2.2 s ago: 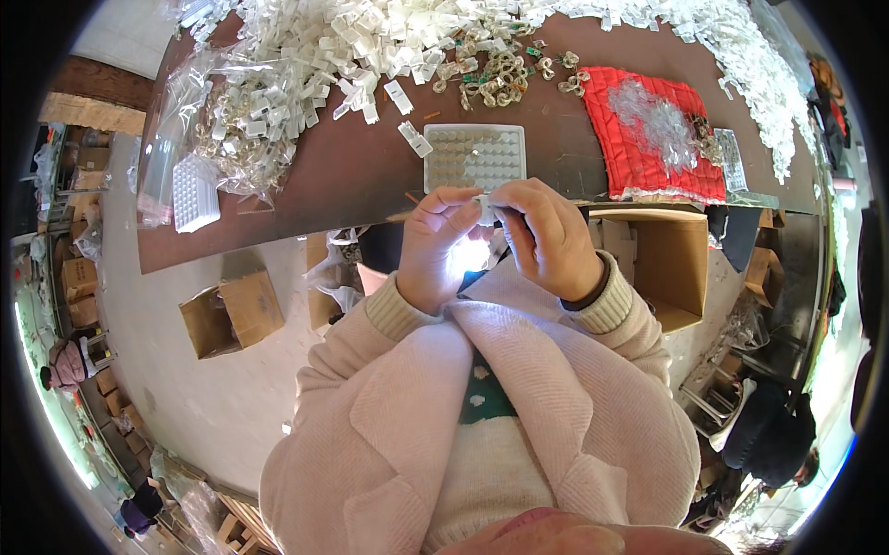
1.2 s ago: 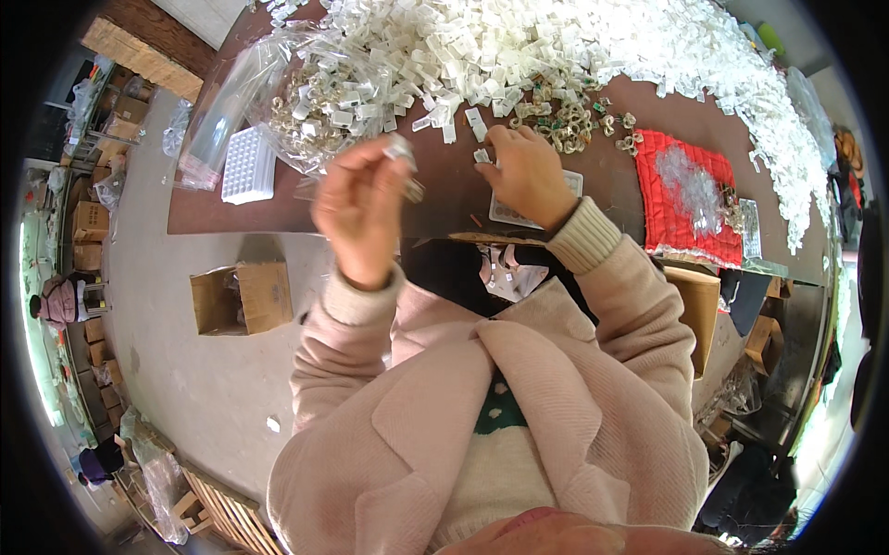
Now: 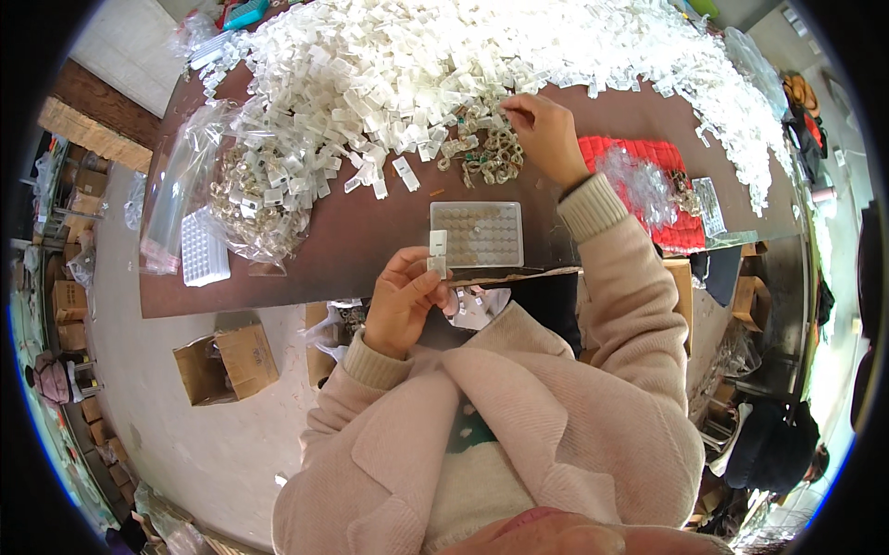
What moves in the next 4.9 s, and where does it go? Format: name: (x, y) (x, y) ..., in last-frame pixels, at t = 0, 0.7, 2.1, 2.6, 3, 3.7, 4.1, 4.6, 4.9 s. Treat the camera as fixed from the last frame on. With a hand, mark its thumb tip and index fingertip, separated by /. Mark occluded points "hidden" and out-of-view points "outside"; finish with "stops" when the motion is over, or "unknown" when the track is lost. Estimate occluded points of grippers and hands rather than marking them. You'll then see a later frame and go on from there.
green circuit board with coiled LED wire: hidden hidden (467, 281) (470, 267) (458, 270) (452, 268) (447, 274) (439, 274) (448, 288)
left hand: (431, 273)/(430, 254) (430, 267)/(432, 257) (448, 271)/(434, 261) (435, 272)/(420, 258) (442, 282)/(430, 270) (444, 278)/(425, 269) (437, 281)/(419, 268) (423, 274)/(412, 262) (433, 277)/(428, 266)
right hand: (509, 114)/(503, 106) (529, 113)/(531, 97) (476, 284)/(475, 266) (483, 270)/(482, 255) (468, 272)/(464, 259) (460, 281)/(456, 262) (460, 281)/(467, 265) (449, 284)/(453, 267) (462, 297)/(456, 279)

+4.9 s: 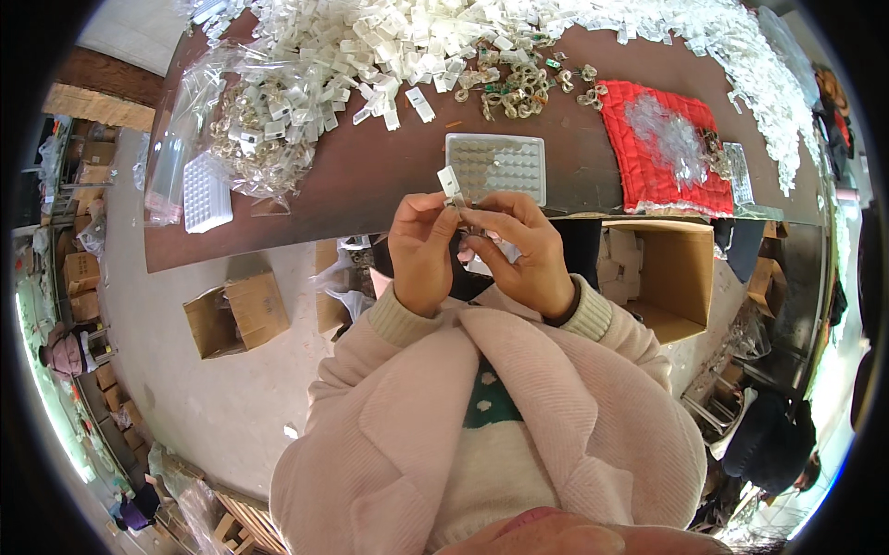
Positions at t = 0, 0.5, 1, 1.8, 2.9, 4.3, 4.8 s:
white hinged plastic case: (451, 189) (442, 194) (446, 191) (441, 185) (444, 180) (442, 172) (452, 183)
green circuit board with coiled LED wire: (463, 225) (456, 235) (458, 236) (454, 232) (450, 238) (455, 218) (463, 227)
left hand: (447, 213)/(441, 200) (433, 211)/(431, 198) (437, 206)/(436, 198) (432, 202)/(432, 192) (437, 195)/(435, 187) (437, 197)/(435, 181) (441, 203)/(444, 189)
right hand: (478, 236)/(471, 215) (498, 167)/(499, 160) (500, 170)/(500, 162) (503, 162)/(497, 150) (504, 169)/(500, 162) (476, 214)/(456, 175) (483, 198)/(460, 172)

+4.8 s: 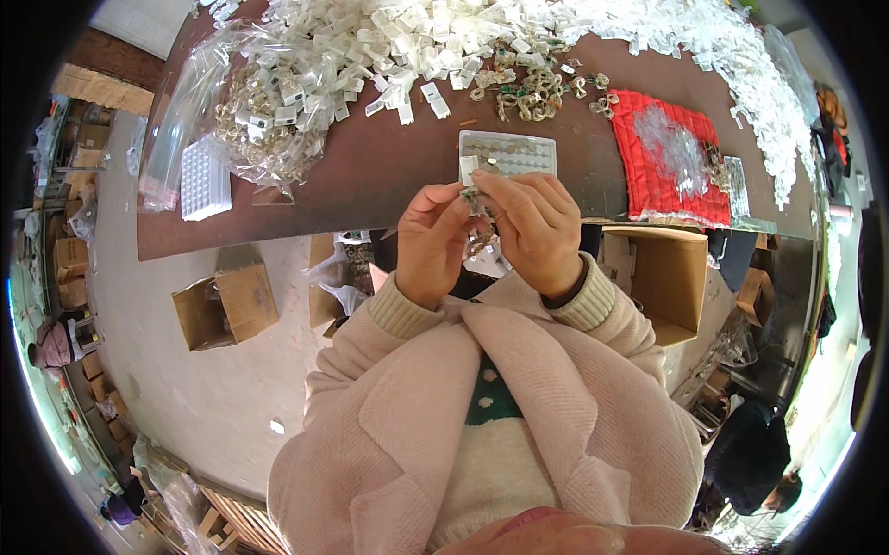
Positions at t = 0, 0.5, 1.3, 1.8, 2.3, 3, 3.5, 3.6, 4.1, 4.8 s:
white hinged plastic case: (469, 182) (468, 177) (474, 187) (485, 182) (480, 206) (471, 211) (485, 218) (487, 220) (501, 219) (511, 232)
green circuit board with coiled LED wire: (476, 226) (477, 224) (473, 234) (484, 229) (461, 252) (467, 257) (478, 255) (482, 254) (496, 253) (496, 263)
left hand: (455, 201)/(459, 188) (455, 194)/(458, 183) (456, 206)/(462, 196) (464, 199)/(471, 189) (454, 213)/(465, 204) (438, 215)/(469, 190) (458, 209)/(478, 208) (464, 207)/(482, 211) (484, 216)/(495, 202) (489, 229)/(499, 213)
right hand: (500, 198)/(482, 172) (540, 151)/(539, 135) (495, 206)/(489, 194) (499, 226)/(495, 200) (492, 194)/(488, 181) (487, 229)/(484, 214) (521, 246)/(515, 222) (581, 205)/(581, 190) (654, 191)/(656, 186) (531, 231)/(533, 222)

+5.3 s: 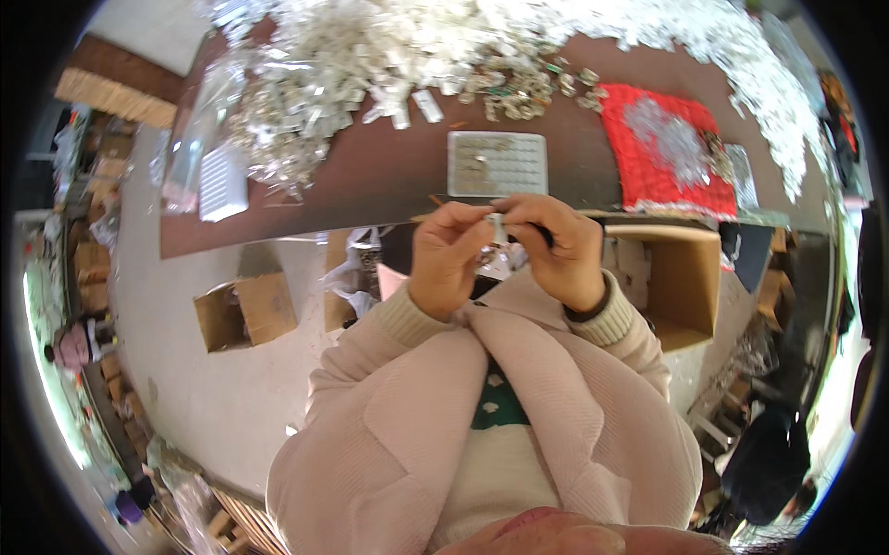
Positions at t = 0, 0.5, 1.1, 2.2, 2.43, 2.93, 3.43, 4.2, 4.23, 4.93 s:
white hinged plastic case: (497, 228) (300, 131) hidden hidden hidden hidden hidden hidden hidden hidden
green circuit board with coiled LED wire: (489, 255) (305, 164) hidden hidden hidden hidden hidden hidden hidden hidden
white hinged plastic case: (426, 105) (426, 105) (426, 105) (426, 105) (426, 105) (430, 109) (447, 110) (445, 182) stops
green circuit board with coiled LED wire: hidden hidden (584, 79) (542, 204) (497, 202) (518, 183) (526, 180) (470, 203) (470, 204) (461, 218)
left hand: (481, 228)/(485, 213) (298, 135)/(288, 118) (431, 197)/(432, 187) (492, 203)/(499, 190) (483, 203)/(488, 192) (448, 119)/(431, 108) (435, 130)/(433, 115) (460, 212)/(444, 196) (460, 211)/(444, 195) (435, 210)/(426, 197)
right hand: (516, 227)/(509, 219) (580, 134)/(582, 123) (583, 75)/(584, 70) (545, 207)/(535, 185) (513, 216)/(506, 189) (534, 190)/(529, 176) (538, 191)/(533, 179) (484, 217)/(477, 195) (485, 217)/(478, 196) (467, 216)/(484, 200)

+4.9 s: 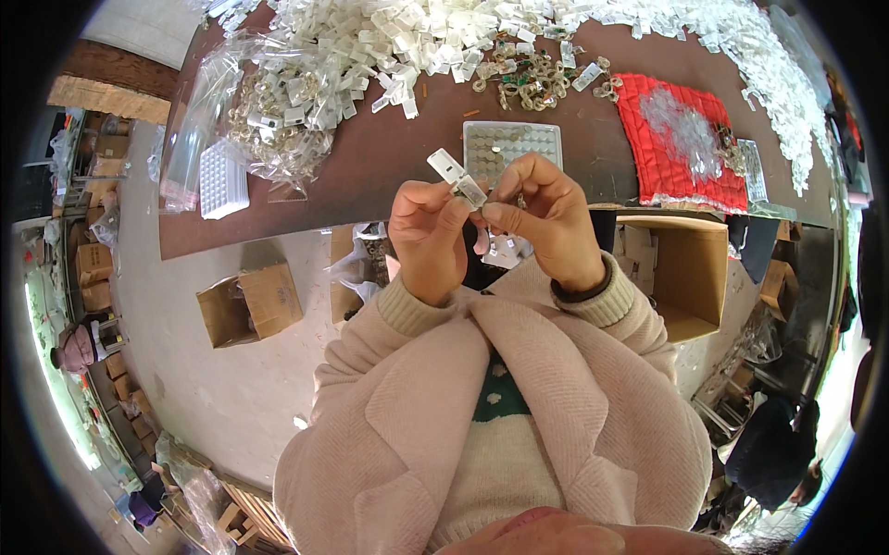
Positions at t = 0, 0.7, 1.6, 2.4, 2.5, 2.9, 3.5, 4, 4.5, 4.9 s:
white hinged plastic case: (457, 179) (437, 180) (476, 177) (468, 176) (462, 173) (450, 179) (474, 177) (483, 175) (487, 194) (467, 199)
green circuit board with coiled LED wire: (481, 215) (455, 223) (488, 221) (481, 235) (478, 232) (470, 225) (485, 225) (489, 231) (474, 239) (475, 240)
left hand: (453, 207)/(442, 193) (430, 197)/(430, 186) (463, 196)/(464, 183) (462, 197)/(464, 188) (460, 195)/(462, 187) (441, 194)/(441, 185) (465, 195)/(467, 187) (468, 189)/(471, 179) (461, 203)/(475, 188) (449, 193)/(472, 176)
right hand: (486, 213)/(504, 197) (525, 165)/(521, 153) (513, 187)/(510, 175) (495, 211)/(473, 179) (491, 213)/(468, 176) (518, 180)/(506, 164) (500, 186)/(493, 177) (499, 214)/(495, 191) (500, 192)/(495, 174) (484, 214)/(477, 204)

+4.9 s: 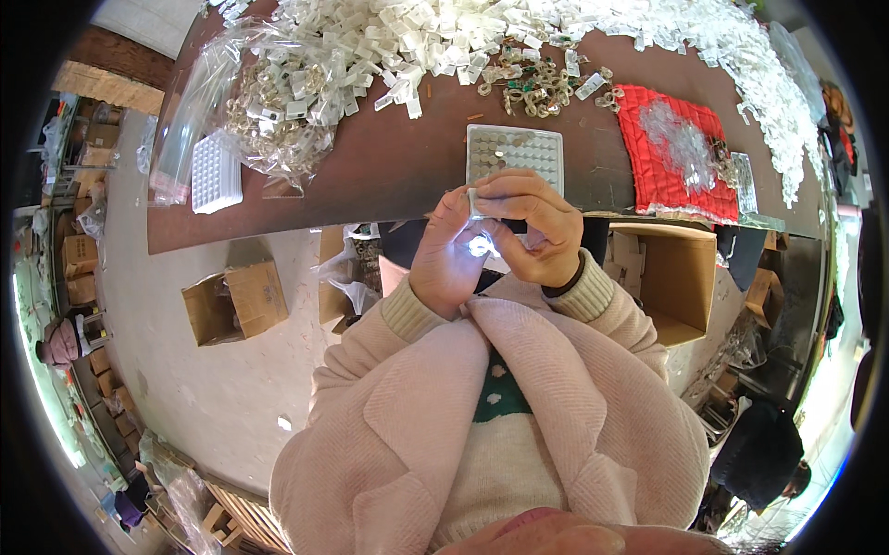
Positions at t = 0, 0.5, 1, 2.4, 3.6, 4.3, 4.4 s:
white hinged plastic case: (474, 203) (477, 196) (496, 203) (509, 214) (503, 228) (495, 220) (493, 221)
green circuit board with coiled LED wire: (478, 244) (475, 242) (495, 236) (509, 250) (489, 254) (481, 253) (476, 251)
left hand: (454, 196)/(476, 180) (455, 194)/(479, 189) (475, 188)/(490, 194) (491, 213)/(500, 197) (491, 224)/(490, 210) (481, 215)/(482, 202) (478, 218)/(480, 205)
right hand: (489, 219)/(484, 208) (505, 230)/(503, 201) (663, 166)/(664, 162) (546, 208)/(548, 195) (522, 230)/(523, 221) (516, 218)/(514, 216) (514, 218)/(510, 214)

